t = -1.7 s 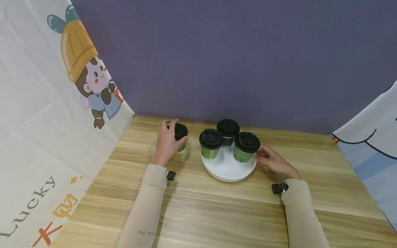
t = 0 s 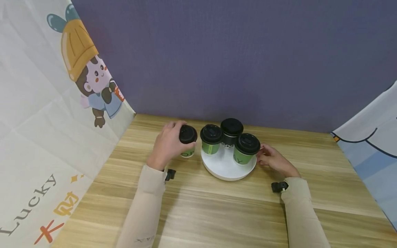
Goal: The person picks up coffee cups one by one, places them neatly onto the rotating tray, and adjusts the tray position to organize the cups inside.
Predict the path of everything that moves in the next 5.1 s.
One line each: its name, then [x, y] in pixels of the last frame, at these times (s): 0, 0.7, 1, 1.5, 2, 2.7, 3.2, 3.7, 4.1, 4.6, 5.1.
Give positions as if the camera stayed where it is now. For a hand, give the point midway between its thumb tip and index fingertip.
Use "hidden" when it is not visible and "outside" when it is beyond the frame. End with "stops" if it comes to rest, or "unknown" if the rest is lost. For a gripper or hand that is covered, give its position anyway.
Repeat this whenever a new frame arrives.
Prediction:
green paper coffee cup with black lid: [188, 141] [196, 143] [199, 144] [208, 147] [217, 145] [219, 150] [219, 156] [219, 157] [222, 155] stops
left hand: [192, 134] [201, 138] [206, 140] [214, 143] [222, 141] [223, 146] [223, 152] [224, 153] [227, 150] stops
right hand: [259, 155] [258, 154] [259, 156] [259, 157] [259, 153] [258, 158] [257, 163] stops

